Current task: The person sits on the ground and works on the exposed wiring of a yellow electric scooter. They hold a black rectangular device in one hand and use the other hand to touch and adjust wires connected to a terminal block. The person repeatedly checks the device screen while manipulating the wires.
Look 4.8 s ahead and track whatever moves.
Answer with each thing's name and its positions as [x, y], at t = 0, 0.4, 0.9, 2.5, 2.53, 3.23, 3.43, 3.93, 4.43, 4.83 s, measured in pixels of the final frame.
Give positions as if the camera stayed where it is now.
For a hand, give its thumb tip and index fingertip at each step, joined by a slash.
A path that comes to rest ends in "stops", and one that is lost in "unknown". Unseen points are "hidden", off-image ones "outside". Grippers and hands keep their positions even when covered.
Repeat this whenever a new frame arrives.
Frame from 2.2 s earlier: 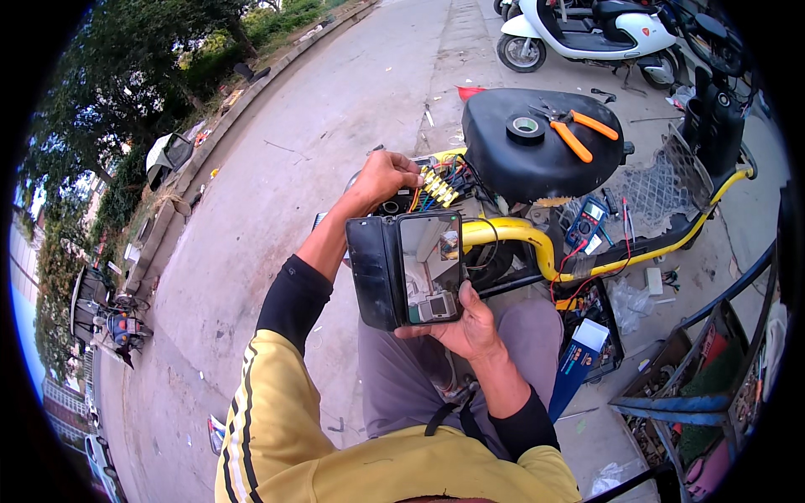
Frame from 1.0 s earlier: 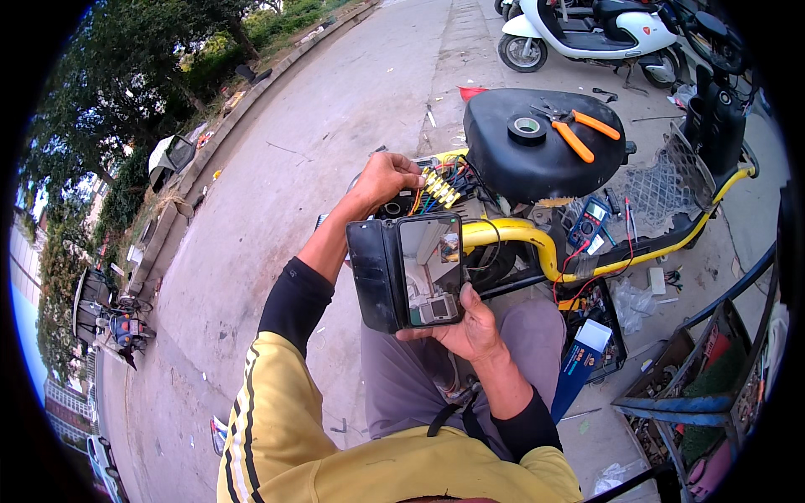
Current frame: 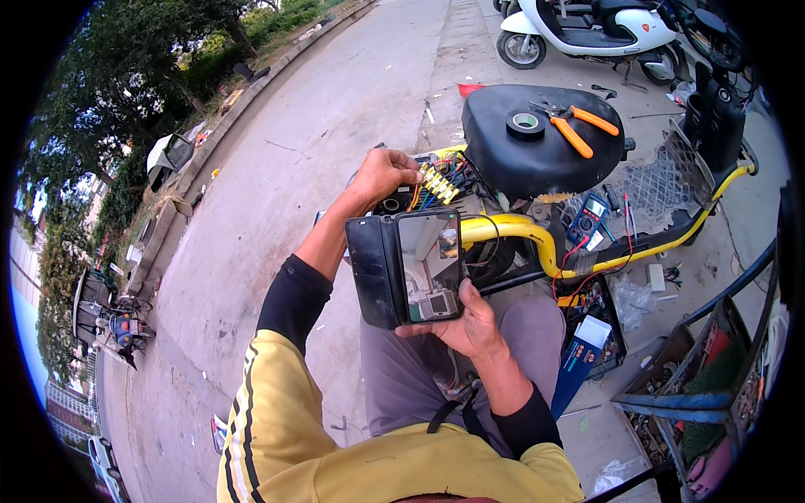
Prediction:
smartphone in black flip case: [415, 268] [414, 267] [403, 283] [385, 307] [385, 309] [392, 305] stops
orange wire with white connector: [416, 190] [416, 191] [416, 191] [405, 221] [406, 223] [417, 226] [411, 221] [414, 210] [410, 207] [408, 205]
left hand: [420, 177]/[417, 173] [420, 177]/[417, 173] [419, 177]/[418, 170] [394, 213]/[403, 211] [396, 216]/[405, 214] [413, 233]/[416, 225] [406, 221]/[409, 213] [418, 204]/[418, 197] [414, 194]/[411, 193] [409, 190]/[407, 191]
right hand: [473, 280]/[423, 259] [474, 278]/[423, 259] [462, 290]/[412, 273] [443, 311]/[397, 303] [443, 311]/[396, 304] [449, 308]/[403, 297] [449, 307]/[405, 296] [454, 302]/[408, 289] [455, 305]/[410, 289] [451, 308]/[407, 296]

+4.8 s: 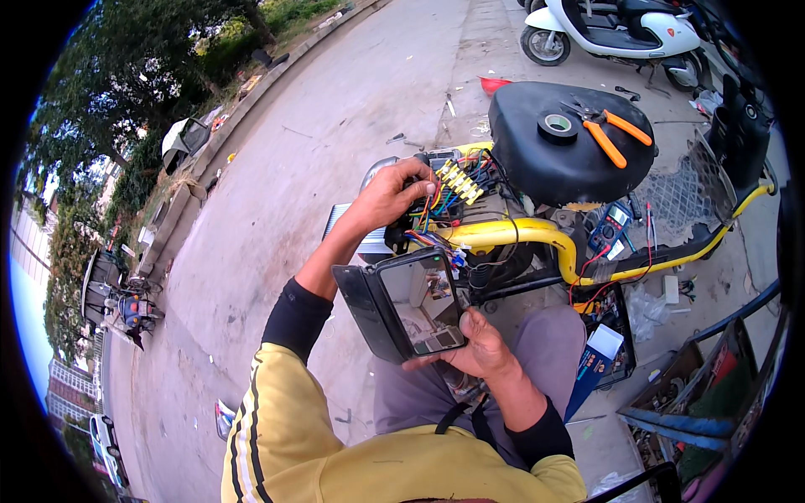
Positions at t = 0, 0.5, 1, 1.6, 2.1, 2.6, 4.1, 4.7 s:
smartphone in black flip case: [407, 304] [408, 305] [408, 306] [412, 308] [417, 308] [354, 321] [323, 272] [303, 277]
orange wire with white connector: [428, 202] [424, 202] [425, 203] [403, 213] [396, 242] hidden hidden hidden
left hand: [428, 187]/[427, 187] [424, 189]/[422, 187] [424, 193]/[424, 192] [394, 202]/[399, 201] [377, 251]/[372, 250] [407, 245]/[401, 245] [415, 266]/[399, 263] [422, 267]/[405, 263]

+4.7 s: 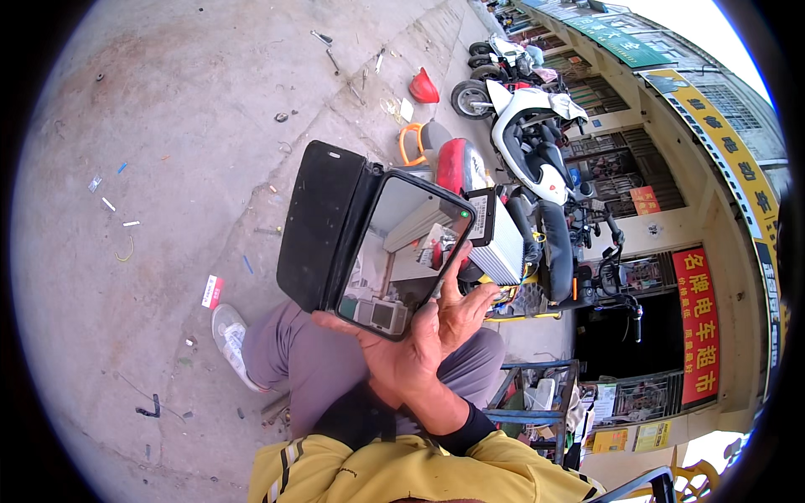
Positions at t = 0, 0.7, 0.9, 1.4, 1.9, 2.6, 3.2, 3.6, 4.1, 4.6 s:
smartphone in black flip case: [385, 248] [382, 250] [384, 251] [388, 252] [395, 251] [404, 249] [415, 246] [404, 244] [405, 246] [460, 309]

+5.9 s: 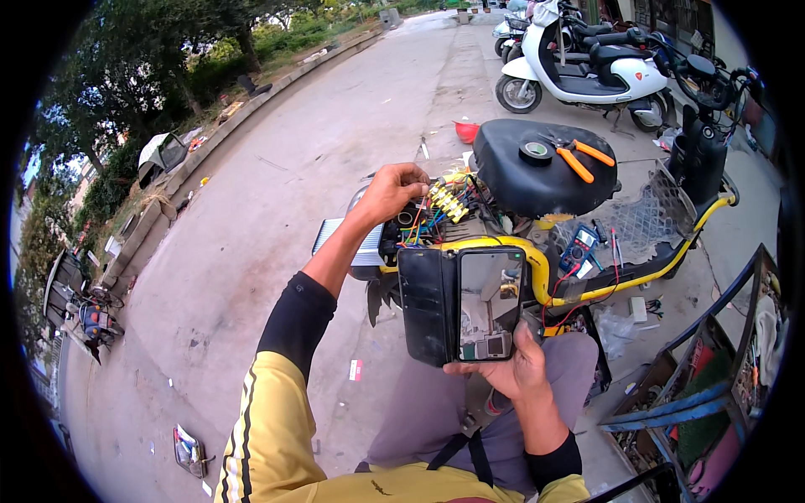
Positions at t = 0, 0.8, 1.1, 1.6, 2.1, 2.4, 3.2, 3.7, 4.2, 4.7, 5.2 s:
smartphone in black flip case: [470, 306] [442, 306] [427, 310] [431, 307] [413, 311] [413, 311] [421, 302] [421, 302] [423, 301] [425, 300] [432, 297]
right hand: [529, 322]/[480, 301] [502, 319]/[450, 301] [488, 323]/[438, 306] [491, 322]/[441, 300] [471, 321]/[423, 304] [473, 321]/[422, 303] [481, 319]/[431, 297] [480, 320]/[432, 296] unknown

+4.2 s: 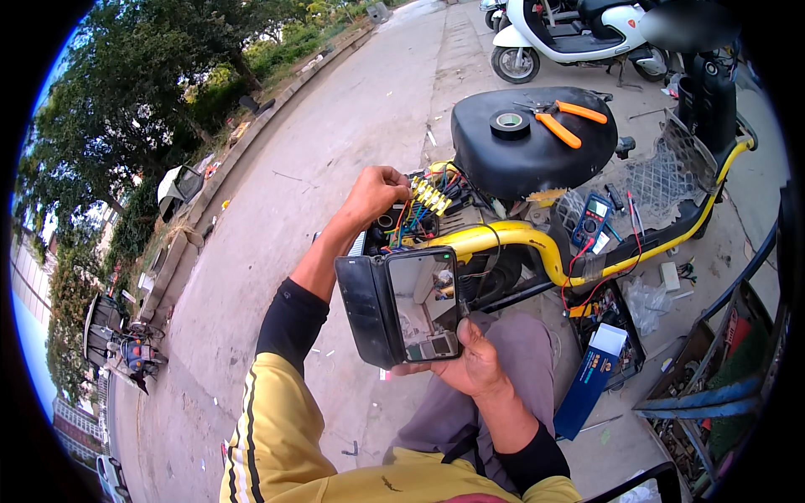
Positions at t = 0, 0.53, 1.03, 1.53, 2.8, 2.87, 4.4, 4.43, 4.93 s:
smartphone in black flip case: [408, 305] [410, 304] [416, 300] [410, 302] [407, 305] [407, 305] [400, 318] [399, 320] [398, 327]

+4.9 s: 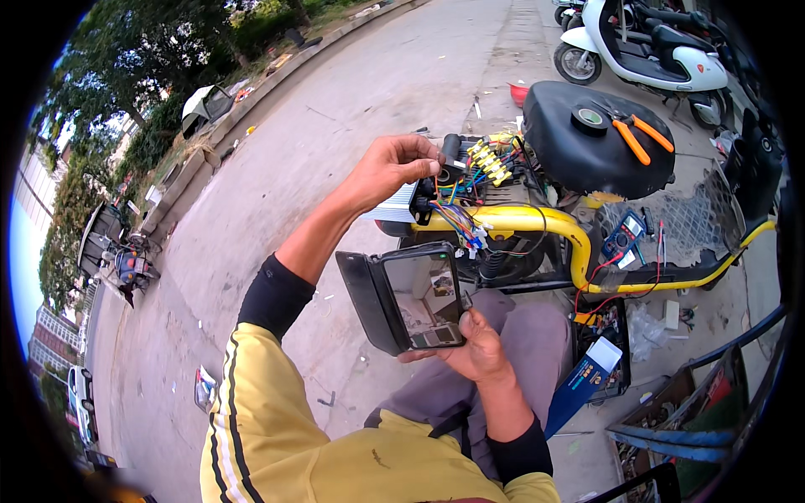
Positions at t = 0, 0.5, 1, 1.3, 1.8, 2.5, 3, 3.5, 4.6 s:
smartphone in black flip case: [410, 298] [412, 297] [416, 298] [412, 299] [412, 299] [412, 298] [427, 283] stops
orange wire with white connector: [436, 182] [454, 181] [452, 174] [450, 177] [448, 177] [448, 179] [449, 180] [450, 180] [446, 173]
right hand: [471, 316]/[422, 295] [471, 315]/[425, 294] [475, 315]/[429, 294] [471, 317]/[425, 298] [471, 319]/[426, 297] [471, 318]/[426, 298] [485, 301]/[439, 277] [492, 299]/[446, 273] [488, 303]/[442, 279]

